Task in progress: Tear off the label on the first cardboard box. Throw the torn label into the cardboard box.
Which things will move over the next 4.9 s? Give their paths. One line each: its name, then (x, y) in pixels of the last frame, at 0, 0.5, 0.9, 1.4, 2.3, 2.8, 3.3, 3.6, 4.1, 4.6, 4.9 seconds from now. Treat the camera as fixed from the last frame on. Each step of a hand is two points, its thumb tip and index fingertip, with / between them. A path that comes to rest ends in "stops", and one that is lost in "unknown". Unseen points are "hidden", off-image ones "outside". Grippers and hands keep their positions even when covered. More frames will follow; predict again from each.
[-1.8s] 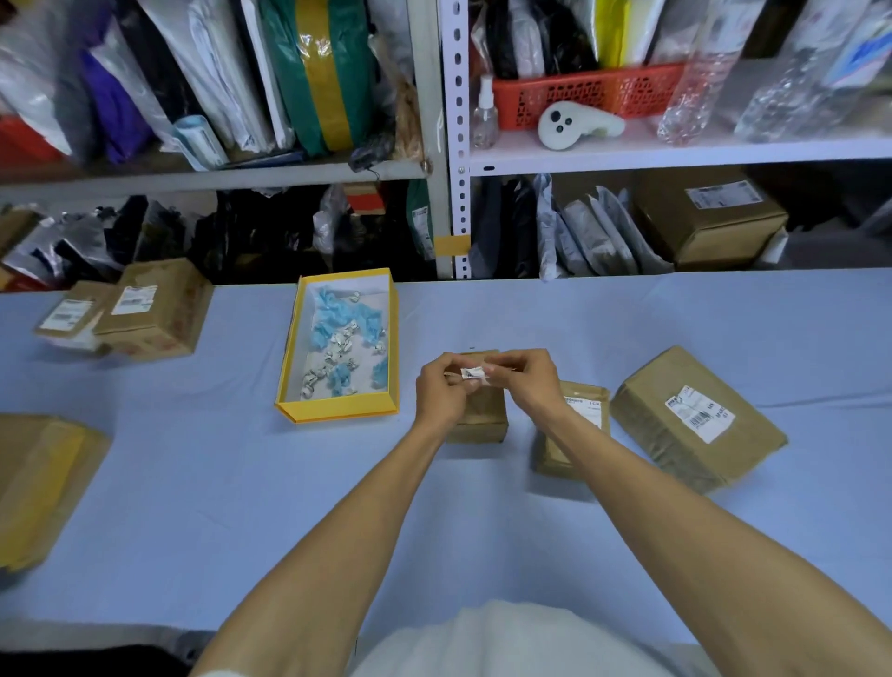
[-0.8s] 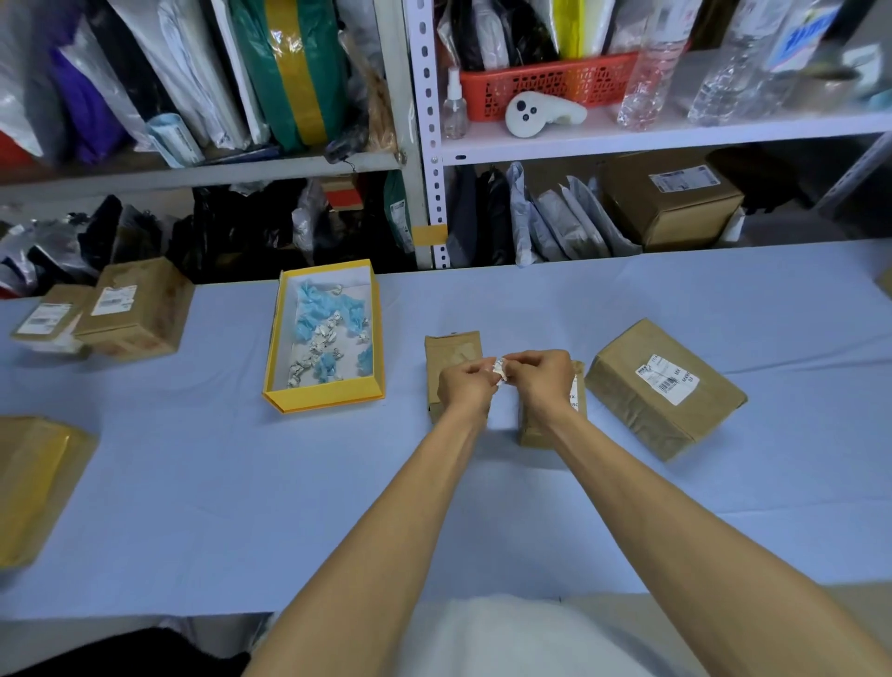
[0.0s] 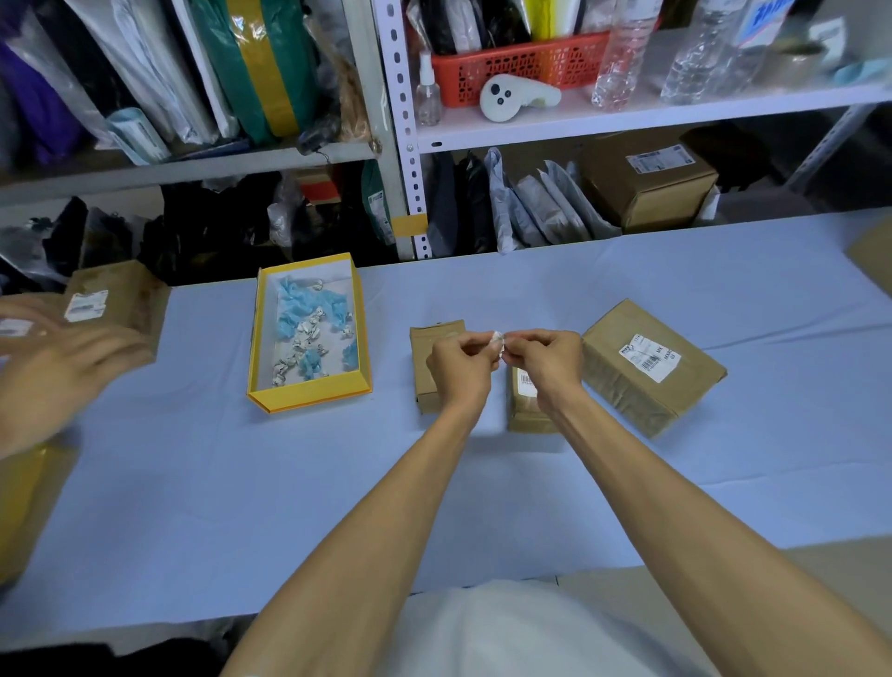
small crumpled white label: (498, 346) (623, 320) (701, 316) (728, 320) outside outside outside hidden hidden hidden hidden
left hand: (498, 339)/(495, 338) (625, 326)/(619, 322) (702, 323)/(691, 312) (727, 332)/(723, 316) outside outside outside outside outside outside (858, 292)/(838, 290)
right hand: (509, 346)/(504, 342) (627, 323)/(631, 315) (704, 324)/(722, 316) (739, 321)/(746, 315) outside outside outside outside outside outside outside

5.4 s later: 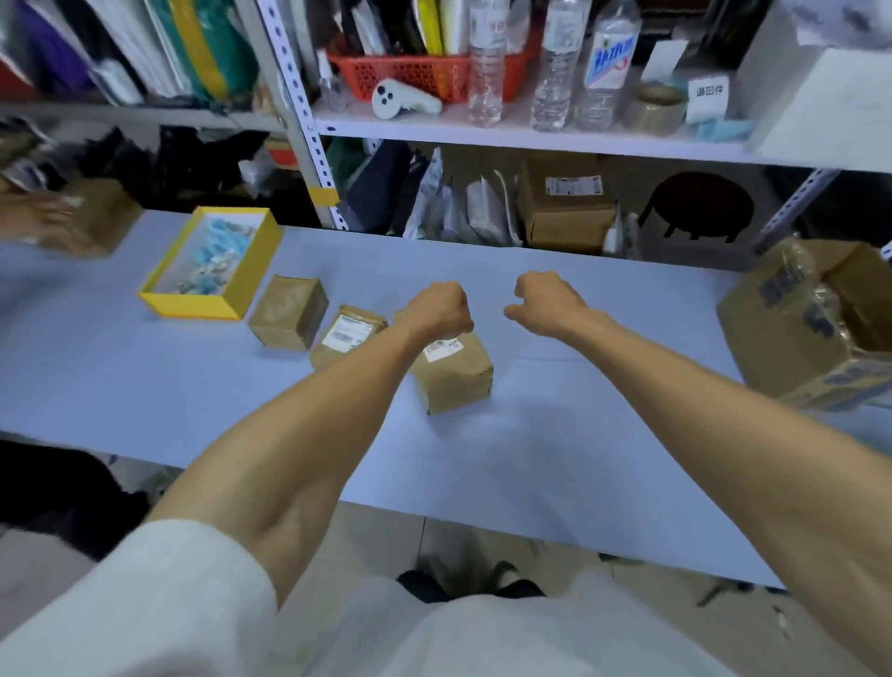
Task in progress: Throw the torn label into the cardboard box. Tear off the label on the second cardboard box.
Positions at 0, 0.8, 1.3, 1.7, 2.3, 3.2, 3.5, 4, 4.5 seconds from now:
white barcode shipping label: (347, 334) (347, 334) (347, 334) (370, 315) (361, 300) stops
small taped cardboard box: (348, 339) (348, 339) (357, 348) (378, 329) (371, 310) stops
left hand: (457, 323)/(458, 324) (343, 333)/(343, 311) (354, 337)/(336, 325) (363, 326)/(359, 315) (358, 321)/(352, 297) (356, 329)/(355, 285) (354, 328)/(356, 292) (352, 329)/(359, 293) (358, 328)/(352, 282)
right hand: (510, 305)/(522, 297) (369, 335)/(375, 336) (358, 347)/(383, 333) (382, 329)/(398, 300) (372, 335)/(394, 283) stops

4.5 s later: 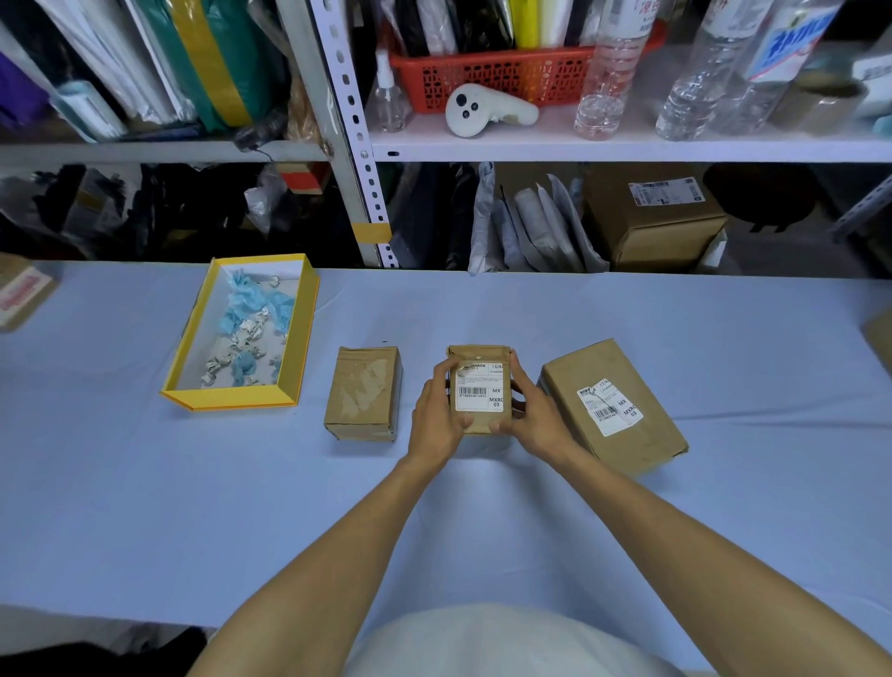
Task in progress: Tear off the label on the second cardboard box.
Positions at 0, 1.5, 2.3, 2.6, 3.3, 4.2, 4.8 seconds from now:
left hand: (473, 417)/(461, 360) (464, 397)/(455, 363) (463, 373)/(458, 375) (461, 373)/(457, 378) (470, 375)/(463, 380) (473, 378)/(476, 381) (474, 382)/(473, 381)

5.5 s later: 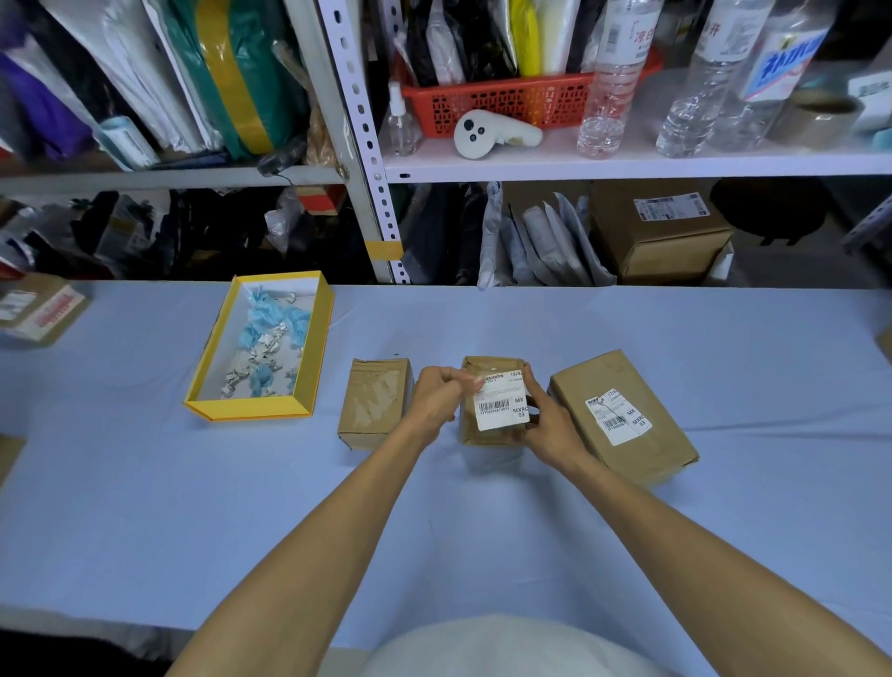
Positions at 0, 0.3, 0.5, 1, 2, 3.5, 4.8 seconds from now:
white barcode shipping label: (500, 399) (450, 321) (414, 327) (422, 342) (412, 349) (408, 330) (494, 416)
small taped cardboard box: (493, 402) (492, 402) (493, 404) (493, 409) (489, 413) (474, 403) (475, 411)
left hand: (482, 381)/(480, 387) (470, 385)/(440, 337) (475, 401)/(425, 341) (472, 425)/(432, 360) (474, 425)/(421, 366) (461, 397)/(417, 346) (486, 413)/(479, 407)
right hand: (507, 428)/(524, 366) (504, 440)/(534, 366) (499, 442)/(529, 361) (494, 406)/(521, 387) (471, 423)/(514, 373) (484, 414)/(499, 363) (499, 416)/(497, 406)

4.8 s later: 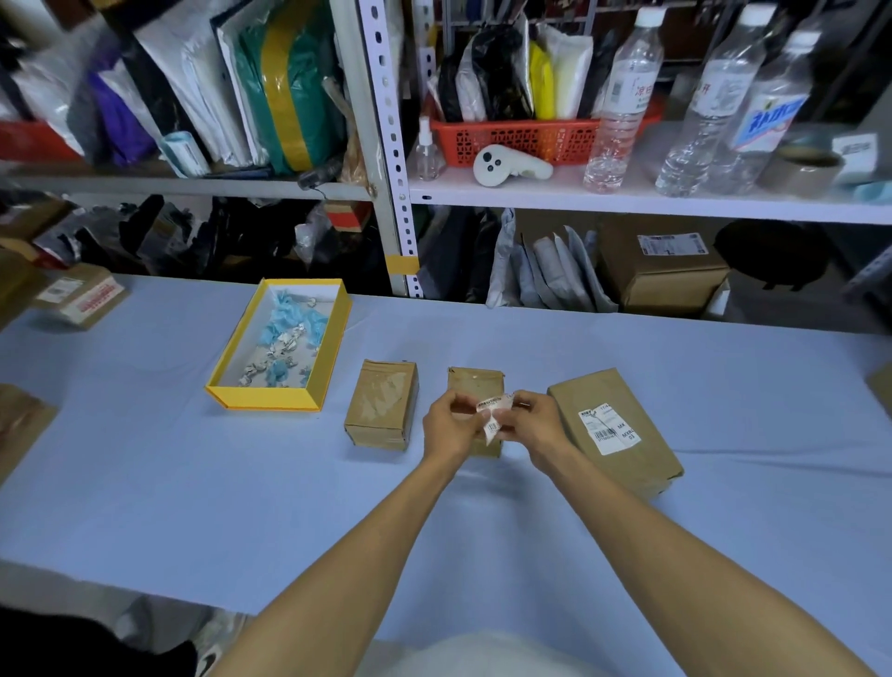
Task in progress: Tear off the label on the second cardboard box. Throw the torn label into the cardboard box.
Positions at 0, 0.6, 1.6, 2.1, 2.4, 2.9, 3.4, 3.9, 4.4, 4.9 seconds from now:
white barcode shipping label: (492, 416) (494, 407) (485, 410) (481, 401) (486, 405) (496, 405) (516, 409) (558, 415) (736, 420) (828, 432)
left hand: (485, 412)/(478, 406) (487, 415)/(481, 413) (484, 421)/(475, 409) (475, 389)/(467, 392) (478, 404)/(478, 404) (495, 413)/(494, 408) (522, 409)/(508, 411) (560, 420)/(548, 418) (726, 428)/(726, 426) (818, 437)/(809, 433)
right hand: (497, 417)/(495, 406) (499, 411)/(491, 417) (493, 419)/(490, 412) (480, 407)/(480, 402) (490, 407)/(497, 404) (497, 408)/(498, 404) (517, 411)/(513, 417) (560, 420)/(557, 417) (737, 425)/(743, 421) (829, 437)/(835, 436)

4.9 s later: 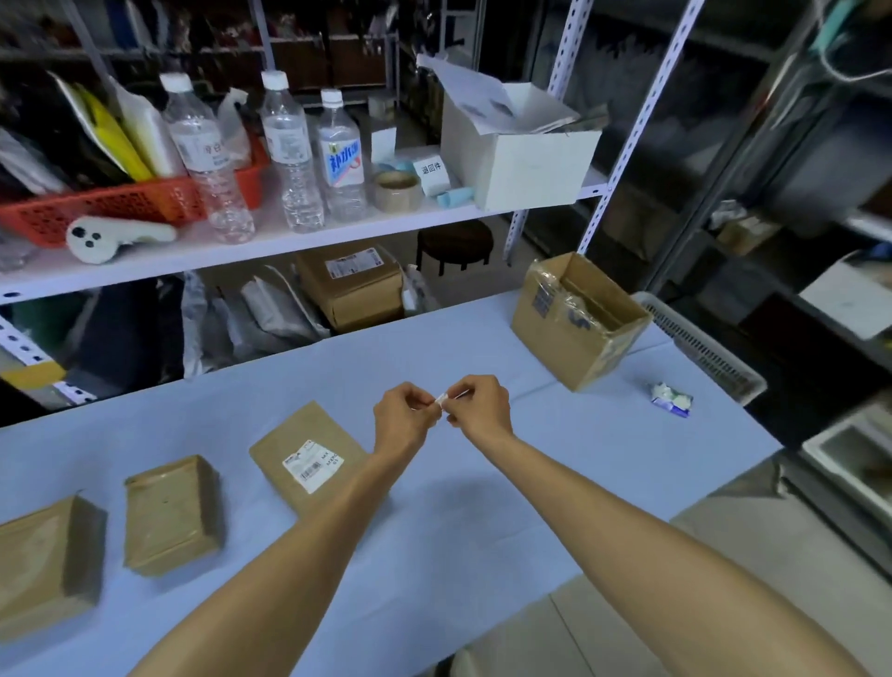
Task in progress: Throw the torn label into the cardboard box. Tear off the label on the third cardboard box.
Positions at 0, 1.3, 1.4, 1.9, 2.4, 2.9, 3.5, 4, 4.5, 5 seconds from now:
white barcode shipping label: (442, 401) (605, 310) (618, 301) hidden hidden hidden hidden hidden hidden hidden
larger cardboard box with white label: (315, 466) (315, 466) (315, 466) (315, 466) (315, 466) (315, 466) (320, 470) (313, 476) (291, 530) (292, 564)
left hand: (438, 406)/(432, 407) (592, 309)/(598, 303) (595, 304)/(599, 296) (565, 294)/(567, 278) (433, 338)/(425, 319) (279, 448)/(280, 425) (288, 478)/(255, 473) (315, 497)/(286, 474) (277, 574)/(250, 515) (277, 609)/(246, 549)
right hand: (445, 403)/(444, 402) (609, 308)/(613, 305) (619, 303)/(624, 299) (620, 283)/(613, 297) (458, 322)/(461, 326) (350, 416)/(361, 400) (333, 445)/(344, 429) (327, 479)/(342, 444) (282, 563)/(321, 516) (295, 601)/(320, 536)

